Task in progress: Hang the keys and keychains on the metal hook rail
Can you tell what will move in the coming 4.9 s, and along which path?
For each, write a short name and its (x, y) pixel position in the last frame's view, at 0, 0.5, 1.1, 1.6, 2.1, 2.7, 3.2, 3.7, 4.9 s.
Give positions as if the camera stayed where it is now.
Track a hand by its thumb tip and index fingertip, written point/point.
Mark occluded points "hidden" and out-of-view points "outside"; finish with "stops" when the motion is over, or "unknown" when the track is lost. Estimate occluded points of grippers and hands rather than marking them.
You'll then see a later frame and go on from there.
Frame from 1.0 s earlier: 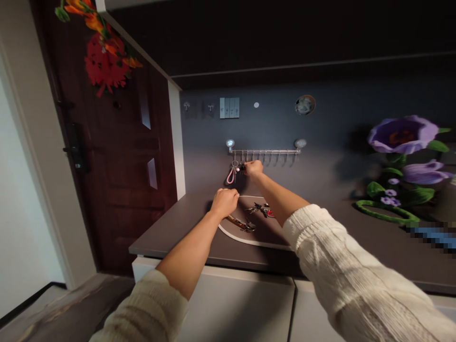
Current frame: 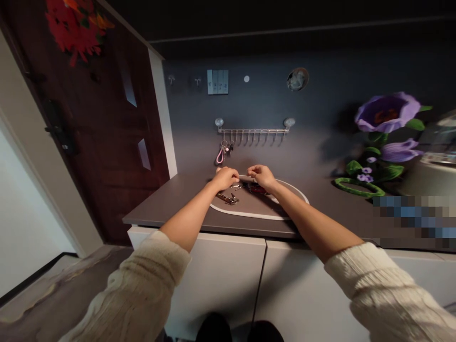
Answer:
black-headed key: (245, 185) (245, 185) (242, 183) (243, 175) (241, 170) (241, 170) (242, 170) (249, 169) hidden
left hand: (238, 180)/(239, 180) (239, 185)/(240, 185) (236, 175)/(237, 179) (235, 170)/(237, 173) (234, 166)/(236, 169) (235, 166)/(237, 167) (234, 170)/(237, 169) (237, 173)/(238, 176) (234, 172)/(234, 176)
right hand: (249, 172)/(247, 172) (253, 180)/(248, 179) (252, 181)/(248, 180) (248, 182)/(245, 180) (246, 176)/(244, 171) (244, 173)/(244, 172) (247, 168)/(248, 170) (251, 163)/(251, 165) unknown

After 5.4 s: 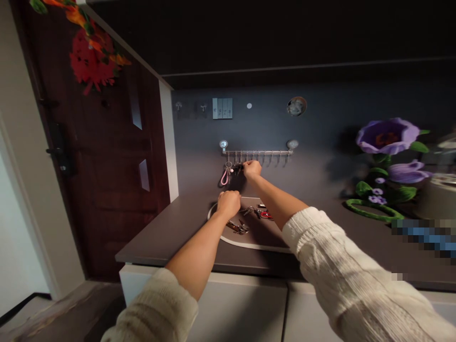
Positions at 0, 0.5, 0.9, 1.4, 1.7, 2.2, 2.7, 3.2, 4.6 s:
keys on a silver ring: (247, 212) (247, 212) (247, 212) (247, 212) (250, 213) (249, 208) (250, 201) (250, 197) (258, 198)
left hand: (240, 195)/(238, 199) (241, 194)/(239, 199) (243, 200)/(244, 201) (244, 209)/(243, 211) (241, 209)/(242, 211) (239, 200)/(240, 204) (240, 193)/(241, 196) (239, 190)/(242, 193) (244, 197)/(246, 198)
right hand: (245, 165)/(242, 165) (248, 167)/(246, 169) (252, 190)/(252, 191) (257, 205)/(254, 205) (256, 206)/(252, 206) (254, 205)/(251, 205) (249, 203)/(249, 201) (250, 197)/(250, 197) (258, 189)/(256, 191)

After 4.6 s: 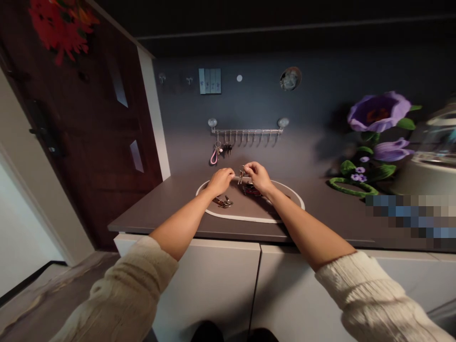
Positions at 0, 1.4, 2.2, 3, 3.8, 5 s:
keys on a silver ring: (242, 175) (238, 147) (237, 150) stops
brown strap keychain: (223, 202) (223, 202) (223, 202) (223, 202) (220, 200) (220, 185)
left hand: (232, 175)/(235, 177) (232, 174)/(234, 177) (231, 173)/(234, 177) (229, 188)/(228, 187) (223, 195)/(222, 195) (223, 170)/(220, 172)
right hand: (245, 167)/(244, 169) (242, 140)/(238, 141) (243, 145)/(238, 146) (240, 177)/(239, 178) (238, 183)/(237, 184) (233, 176)/(233, 180)

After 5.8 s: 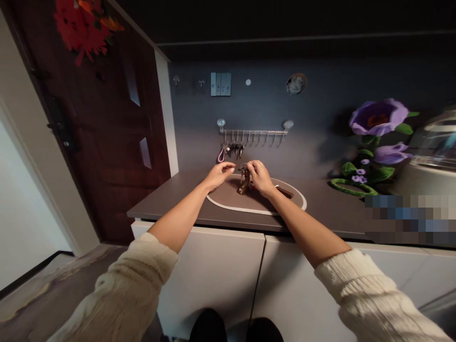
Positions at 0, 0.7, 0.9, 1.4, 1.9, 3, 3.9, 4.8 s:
brown strap keychain: (244, 181) (240, 181) (240, 180) (244, 176) (256, 160) (248, 156) stops
left hand: (235, 169)/(236, 166) (239, 171)/(238, 173) (237, 168)/(236, 171) (240, 165)/(239, 166) (243, 155)/(245, 160) (242, 167)/(243, 170) (245, 171)/(246, 173) (252, 180)/(253, 181)
right hand: (248, 163)/(246, 168) (243, 166)/(241, 171) (240, 169)/(239, 171) (244, 164)/(243, 168) (256, 147)/(254, 150) (251, 146)/(250, 146) (253, 150)/(253, 149) (263, 169)/(261, 168)

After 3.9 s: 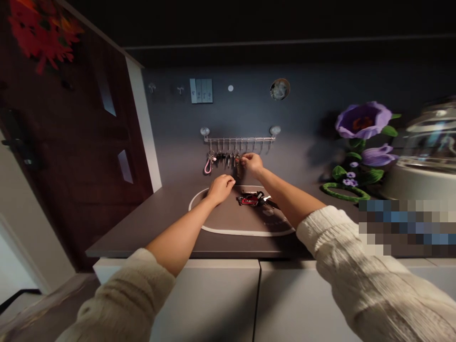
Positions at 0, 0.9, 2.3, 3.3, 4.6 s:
small metal key: (242, 196) hidden (243, 192) (235, 182) (244, 178)
left hand: (234, 182)/(235, 183) (242, 191)/(243, 192) (237, 189)/(239, 190) (233, 177)/(234, 176) (239, 181)/(241, 184)
right hand: (242, 158)/(241, 157) (252, 179)/(250, 178) (247, 187)/(244, 188) (238, 193)/(240, 193) (249, 175)/(247, 177)

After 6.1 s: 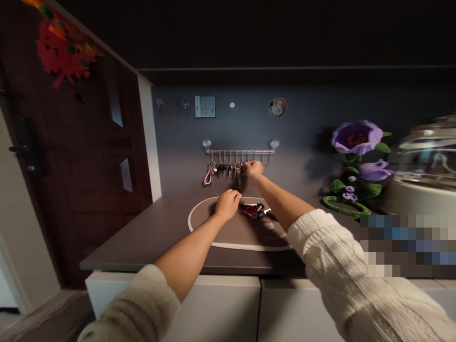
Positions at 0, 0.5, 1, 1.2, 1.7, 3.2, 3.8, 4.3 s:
red keychain with keys: (251, 211) (251, 211) (251, 211) (248, 211) (245, 210) (237, 200) (243, 201) (251, 198)
left hand: (240, 194)/(241, 199) (242, 198)/(244, 200) (247, 216)/(248, 213) (246, 212)/(246, 212) (244, 203)/(243, 204) (240, 188)/(237, 181) (238, 187)/(236, 181) (237, 189)/(237, 190)

